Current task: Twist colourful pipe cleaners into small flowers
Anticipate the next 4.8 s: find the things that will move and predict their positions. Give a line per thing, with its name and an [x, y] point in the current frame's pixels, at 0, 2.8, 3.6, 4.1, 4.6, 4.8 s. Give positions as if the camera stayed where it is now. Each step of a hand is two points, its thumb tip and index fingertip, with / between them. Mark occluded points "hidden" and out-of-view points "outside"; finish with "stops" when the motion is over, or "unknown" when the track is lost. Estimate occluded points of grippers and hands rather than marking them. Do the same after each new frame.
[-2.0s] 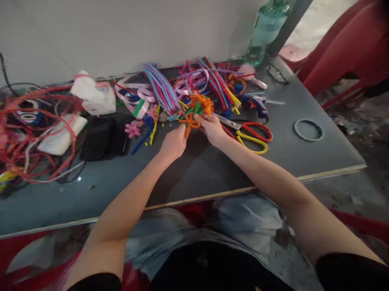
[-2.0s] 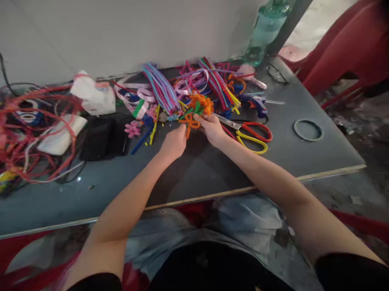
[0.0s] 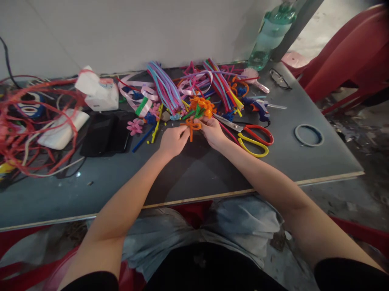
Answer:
dark pink pipe cleaners: [228, 133] [228, 133] [228, 133] [229, 130] [230, 128] [252, 87]
left hand: [189, 130]/[185, 140] [188, 130]/[189, 133] stops

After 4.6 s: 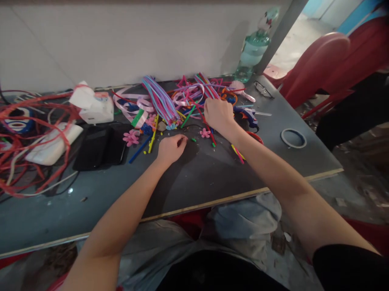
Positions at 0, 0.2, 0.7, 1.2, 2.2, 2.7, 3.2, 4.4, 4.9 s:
dark pink pipe cleaners: [224, 135] [241, 99] [225, 86] [219, 86] [219, 86] hidden hidden hidden hidden
left hand: [184, 138]/[186, 140] [184, 138]/[186, 140] [184, 138]/[186, 140] [184, 137]/[186, 139] [204, 114]/[204, 100] [174, 121]/[173, 113] [167, 127]/[164, 122] unknown
right hand: [209, 106]/[206, 106] [206, 83]/[200, 85] [221, 103]/[225, 100] unknown

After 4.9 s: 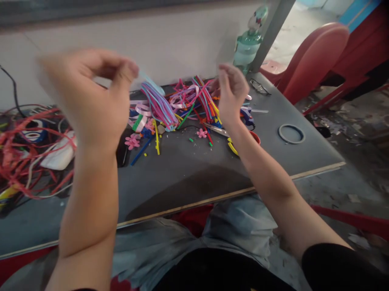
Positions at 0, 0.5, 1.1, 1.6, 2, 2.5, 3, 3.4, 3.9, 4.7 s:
light blue pipe cleaner: [152, 83] [186, 91] [203, 151] [206, 157] [202, 159] [203, 160] [212, 160] [209, 155] stops
left hand: [131, 56]/[126, 61] [158, 87]/[152, 97] [175, 127]/[172, 125] [179, 135]/[180, 133] [179, 135]/[182, 132] [181, 135]/[175, 133] [184, 139]/[172, 141] [185, 142]/[175, 141] [183, 142]/[185, 140] [183, 143]/[187, 138]
right hand: [207, 75]/[209, 58] [193, 103]/[177, 95] [184, 130]/[182, 130] [187, 134]/[180, 125] [181, 135]/[176, 132] [182, 137]/[177, 137] [183, 141]/[181, 145] [181, 142]/[184, 143] [184, 146]/[190, 145] [182, 147]/[191, 146]

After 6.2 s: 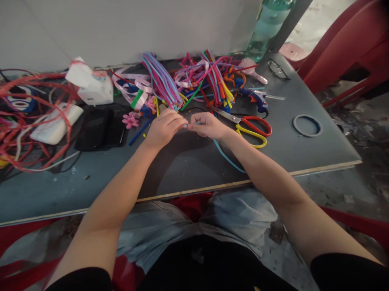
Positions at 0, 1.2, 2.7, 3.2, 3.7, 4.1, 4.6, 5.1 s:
light blue pipe cleaner: [215, 142] [216, 147] [211, 145] [212, 144] [190, 119] [190, 116] [184, 111] [190, 123]
left hand: [185, 125]/[187, 124] [185, 121]/[177, 132] [187, 114]/[184, 118] [190, 121]/[187, 120] [188, 115]/[185, 121] [189, 118]/[188, 124] [180, 111]/[181, 117] [188, 114]/[187, 120]
right hand: [182, 128]/[194, 128] [185, 129]/[189, 132] [181, 121]/[189, 126] [184, 120]/[188, 130] [190, 121]/[188, 125] [190, 110]/[192, 111] [182, 112]/[187, 115] [181, 108]/[187, 113]

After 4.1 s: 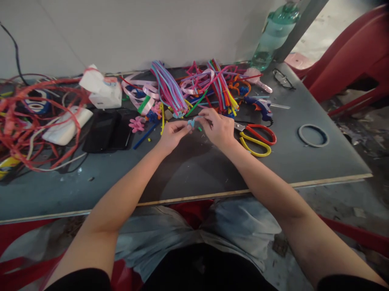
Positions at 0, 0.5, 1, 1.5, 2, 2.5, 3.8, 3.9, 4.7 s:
light blue pipe cleaner: [194, 122] [189, 118] [195, 129] [189, 120] [187, 120] [189, 122] [185, 119] [185, 119] [205, 135]
left hand: [194, 124]/[192, 130] [186, 118]/[186, 123] [194, 121]/[192, 126] [189, 117]/[189, 119] [187, 120]/[187, 120] [190, 121]/[184, 122] [184, 118]/[184, 122] [184, 117]/[183, 122] [188, 130]/[194, 129]
right hand: [195, 116]/[197, 117] [188, 119]/[192, 121] [187, 115]/[192, 120] [184, 117]/[187, 120] [185, 120]/[185, 121] [186, 123]/[187, 125] [183, 123]/[184, 126] [183, 122]/[184, 126] [189, 132]/[195, 135]

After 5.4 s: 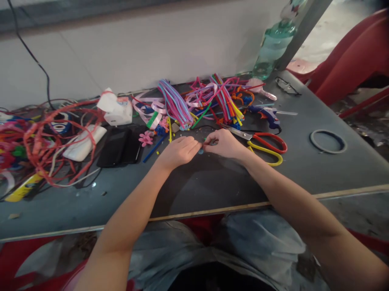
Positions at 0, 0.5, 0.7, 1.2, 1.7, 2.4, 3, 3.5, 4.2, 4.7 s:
light blue pipe cleaner: [202, 150] [199, 143] [200, 141] [207, 141] [198, 140] [197, 142] [197, 143] [206, 141] [197, 141] [197, 139]
left hand: [195, 146]/[200, 148] [193, 135]/[195, 137] [196, 141]/[198, 137] [194, 140]/[192, 145] [197, 137]/[195, 132] [195, 140]/[196, 136] [196, 142]/[196, 138] [198, 137]/[195, 137] [197, 135]/[193, 138] [193, 136]/[195, 130]
right hand: [201, 147]/[203, 150] [201, 142]/[200, 145] [201, 140]/[200, 144] [200, 141]/[196, 141] [201, 138]/[198, 140] [198, 139]/[197, 141] [198, 140]/[197, 142] [200, 138]/[197, 140] [198, 139]/[197, 141] [201, 137]/[198, 140]

